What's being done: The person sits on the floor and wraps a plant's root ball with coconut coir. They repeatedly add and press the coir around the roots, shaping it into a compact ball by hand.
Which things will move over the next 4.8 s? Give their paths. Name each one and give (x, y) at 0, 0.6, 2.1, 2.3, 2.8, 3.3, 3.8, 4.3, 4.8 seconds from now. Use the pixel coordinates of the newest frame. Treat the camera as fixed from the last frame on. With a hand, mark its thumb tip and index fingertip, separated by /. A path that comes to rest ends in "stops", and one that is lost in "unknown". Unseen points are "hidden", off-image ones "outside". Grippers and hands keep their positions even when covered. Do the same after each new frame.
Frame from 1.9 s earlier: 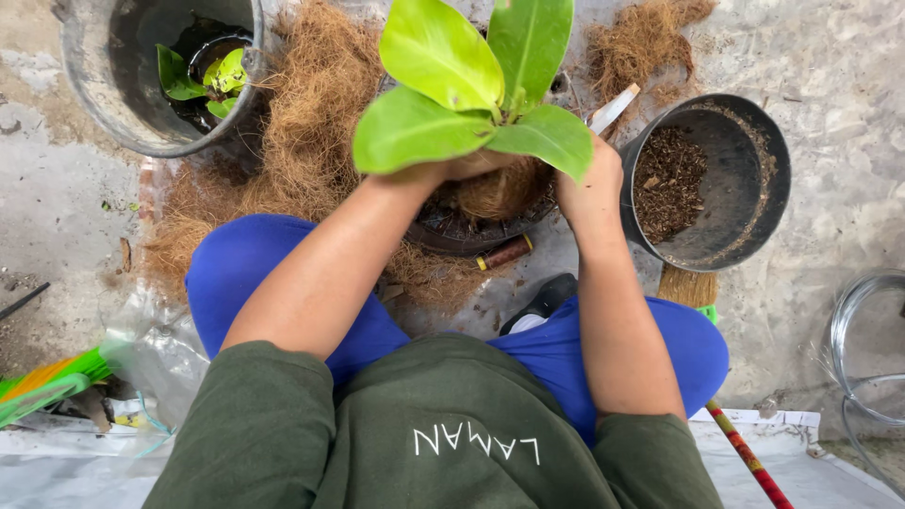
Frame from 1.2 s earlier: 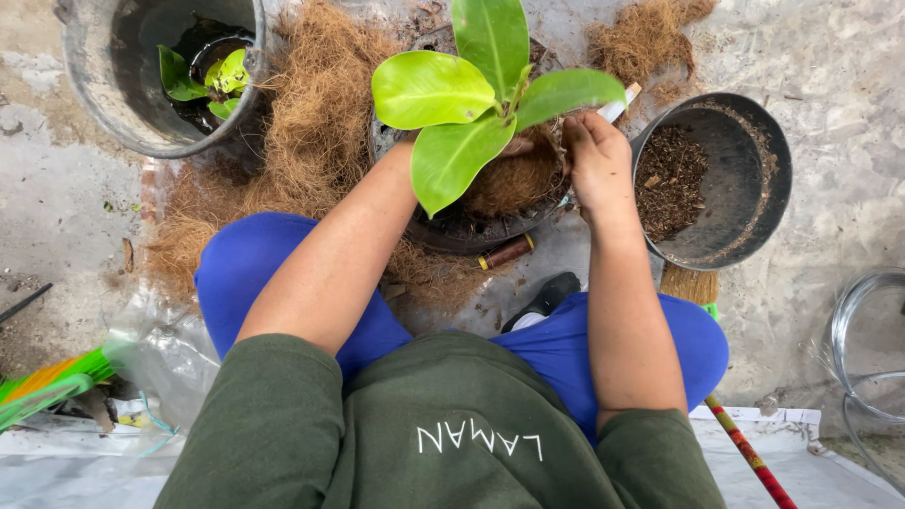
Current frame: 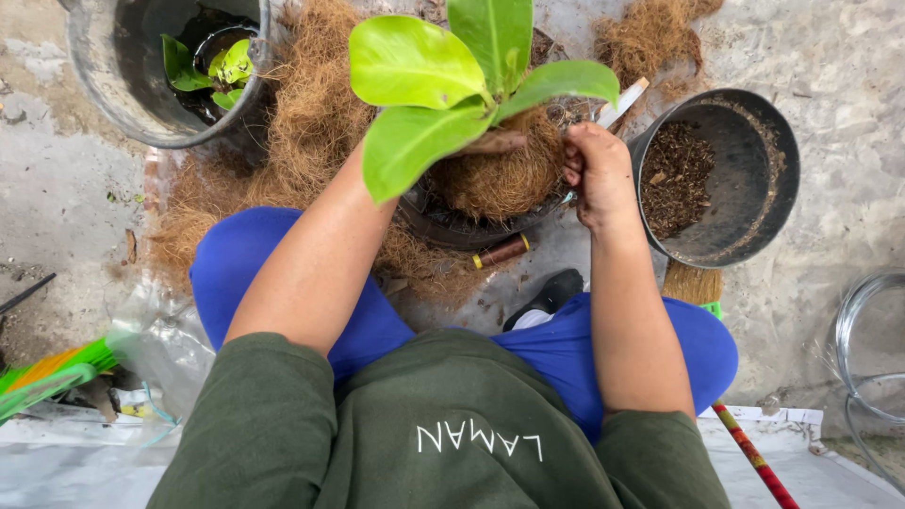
leafy plant with coir-wrapped root ball: (498, 156) (497, 158) (486, 152) (490, 160) (497, 160) (498, 163) (515, 102) (506, 158) (511, 160)
left hand: (511, 133)/(520, 96) (507, 107)/(509, 76) (498, 110)/(492, 87) (526, 108)/(529, 88) (535, 103)/(504, 73) (531, 137)/(523, 94) (497, 32)/(530, 40) (523, 95)/(536, 84) (537, 136)/(510, 87)
right hand: (572, 127)/(575, 144) (545, 126)/(544, 119) (557, 131)/(555, 145) (544, 135)/(553, 121) (543, 121)/(551, 100) (549, 136)/(546, 126) (514, 182)/(512, 198) (592, 118)/(583, 120) (549, 129)/(549, 113)

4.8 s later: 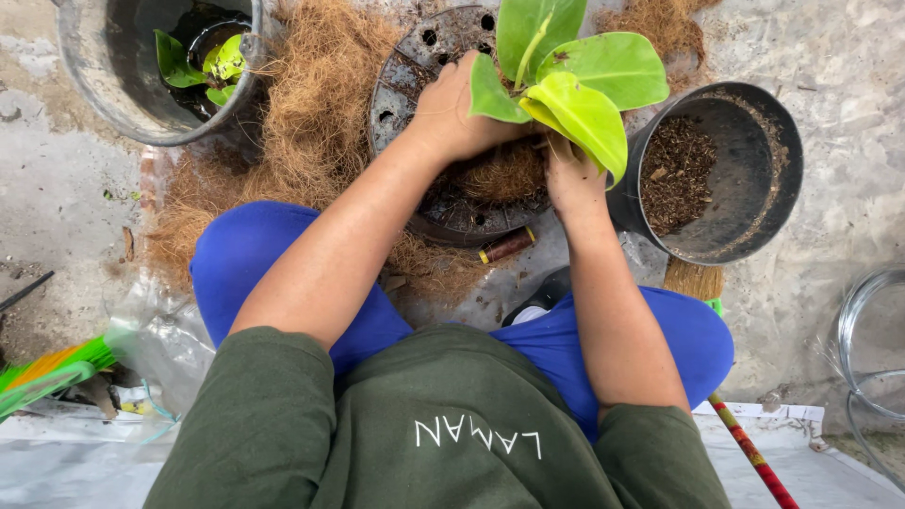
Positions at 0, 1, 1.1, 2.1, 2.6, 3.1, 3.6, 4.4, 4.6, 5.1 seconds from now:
leafy plant with coir-wrapped root ball: (509, 156) (527, 118) (524, 126) (504, 158) (508, 119) (508, 119) (497, 153) (502, 135) (514, 119) (528, 126)
left hand: (536, 131)/(508, 81) (515, 47)/(522, 26) (507, 60)/(541, 55) (520, 147)/(514, 56) (525, 74)/(515, 61) (498, 58)/(508, 29) (519, 136)/(522, 78) (534, 115)/(503, 66) (530, 78)/(508, 61) (526, 76)/(536, 40)
right hand: (548, 124)/(548, 108) (493, 180)/(491, 191) (509, 166)/(506, 158) (557, 119)/(554, 107) (493, 175)/(488, 195) (542, 150)/(529, 152) (581, 117)/(575, 129) (535, 137)/(526, 147) (496, 181)/(489, 195) (553, 133)/(554, 115)

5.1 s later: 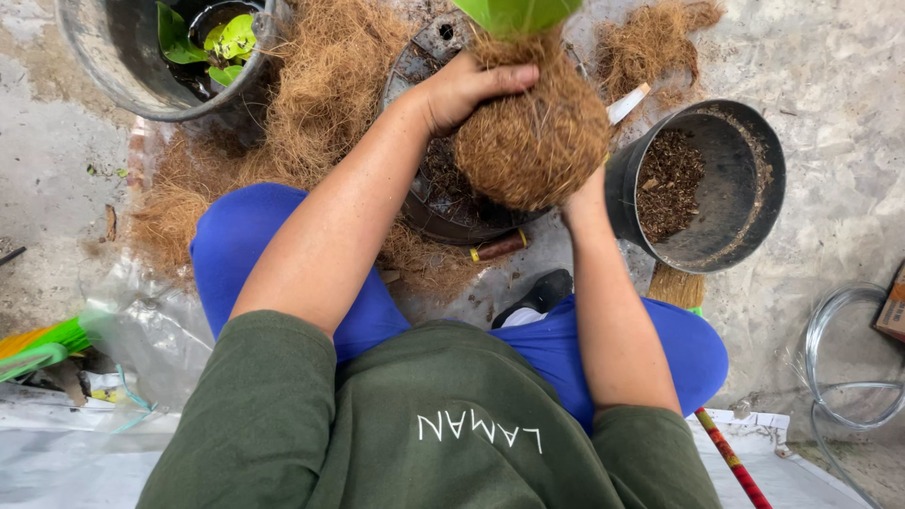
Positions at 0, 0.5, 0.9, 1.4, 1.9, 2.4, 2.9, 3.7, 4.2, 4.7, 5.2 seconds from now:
leafy plant with coir-wrapped root ball: (532, 130) (511, 153) (516, 160) (520, 130) (516, 125) (498, 138) (494, 163) (520, 118) (494, 149) (495, 168) (506, 142)
left hand: (536, 80)/(544, 47) (543, 139)/(537, 71) (539, 164)/(522, 89) (543, 98)/(507, 61) (517, 89)/(519, 50) (527, 130)/(521, 68) (521, 165)/(527, 110) (514, 61)/(542, 49) (518, 143)/(521, 79) (524, 158)/(526, 98) (537, 115)/(523, 97)
right hand: (553, 139)/(555, 122) (595, 125)/(592, 139) (577, 125)/(573, 138) (503, 176)/(494, 195) (517, 156)/(520, 134) (581, 118)/(582, 138) (549, 126)/(542, 146) (501, 174)/(497, 182) (584, 124)/(588, 138) (549, 138)/(530, 142) (498, 191)/(490, 205)

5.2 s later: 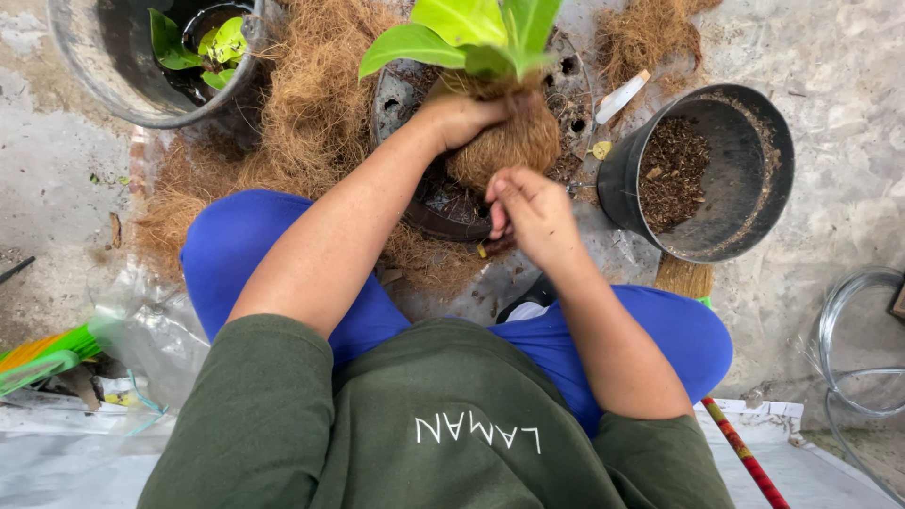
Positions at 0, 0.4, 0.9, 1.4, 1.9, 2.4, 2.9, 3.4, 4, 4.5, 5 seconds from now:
leafy plant with coir-wrapped root ball: (505, 134) (520, 115) (490, 146) (487, 162) (500, 130) (511, 117) (489, 148) (494, 159) (503, 106) (513, 124) (499, 150)
left hand: (535, 106)/(521, 88) (508, 60)/(537, 50) (514, 134)/(519, 93) (518, 163)/(530, 114) (527, 89)/(500, 50) (496, 62)/(532, 47) (514, 140)/(506, 81) (513, 156)/(522, 105) (499, 42)/(491, 12) (514, 64)/(548, 67) (528, 134)/(523, 70)
right hand: (497, 185)/(489, 199) (494, 179)/(493, 182) (568, 129)/(560, 140) (549, 124)/(535, 118) (488, 179)/(483, 196) (519, 163)/(520, 153) (586, 121)/(582, 136) (543, 127)/(534, 128) (494, 176)/(490, 190) (530, 151)/(529, 129) (577, 118)/(571, 134)

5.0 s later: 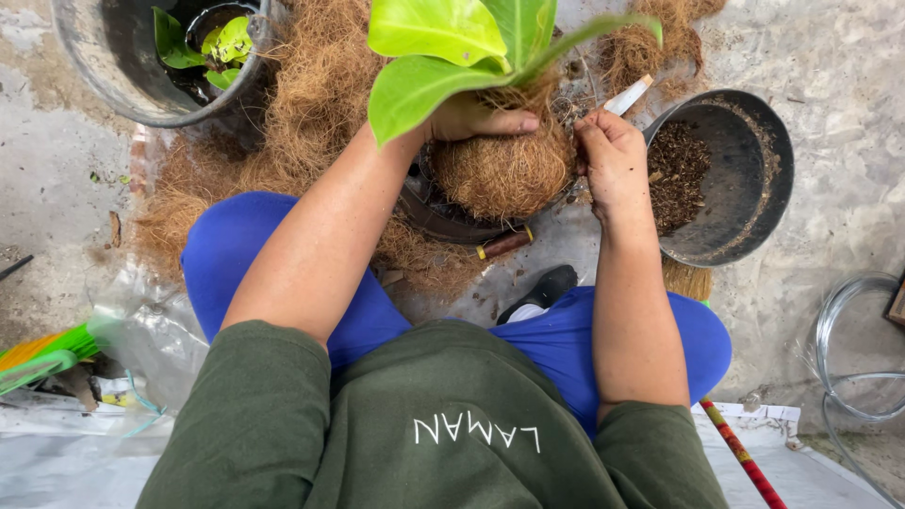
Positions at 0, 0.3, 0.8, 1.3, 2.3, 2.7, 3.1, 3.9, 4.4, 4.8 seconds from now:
leafy plant with coir-wrapped root ball: (502, 153) (497, 151) (494, 148) (522, 99) (501, 129) (488, 122) (524, 125) (553, 101) (537, 135) (553, 120)
left hand: (531, 138)/(526, 73) (537, 127)/(538, 92) (518, 101)/(521, 86) (499, 30)/(531, 32) (522, 100)/(483, 54) (432, 90)/(435, 63) (477, 65)/(501, 59) (519, 50)/(517, 25) (512, 56)/(531, 63) (540, 64)/(541, 46)
right hand: (580, 122)/(573, 137) (550, 125)/(551, 129) (542, 137)/(527, 139) (483, 186)/(479, 200) (555, 104)/(559, 114) (546, 87)/(521, 65) (625, 83)/(582, 67) (660, 71)/(617, 50) (624, 106)/(586, 80) (630, 98)/(618, 82)

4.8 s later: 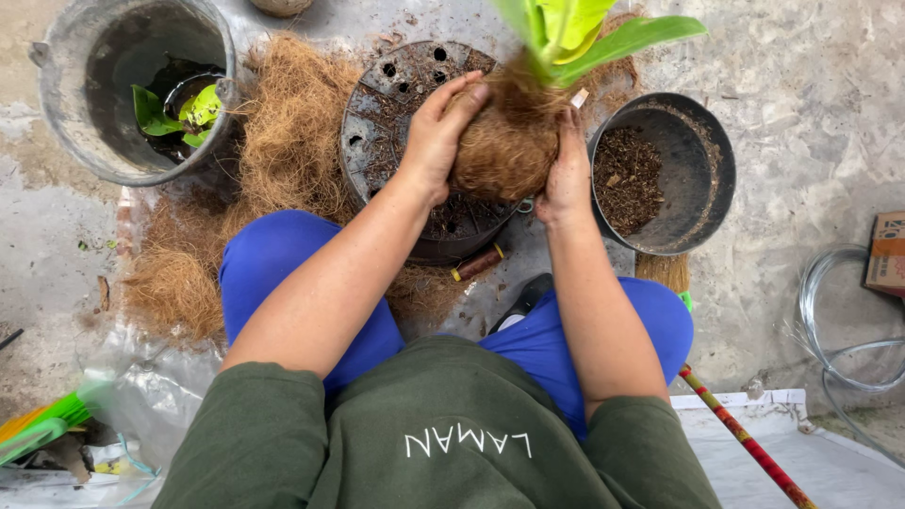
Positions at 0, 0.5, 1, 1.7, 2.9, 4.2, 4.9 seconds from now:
leafy plant with coir-wrapped root ball: (506, 139) (497, 163) (506, 147) (508, 151) (501, 144) (486, 153) (484, 160)
left hand: (482, 89)/(484, 75) (462, 109)/(481, 107) (466, 96)/(480, 97) (481, 115)/(474, 82) (500, 143)/(465, 91) (422, 114)/(444, 115) (422, 105)/(439, 107)
right hand: (571, 110)/(561, 99) (574, 121)/(529, 106) (567, 107)/(538, 92) (590, 115)/(535, 98) (506, 174)/(535, 115) (485, 182)/(522, 108) (488, 188)/(516, 110)

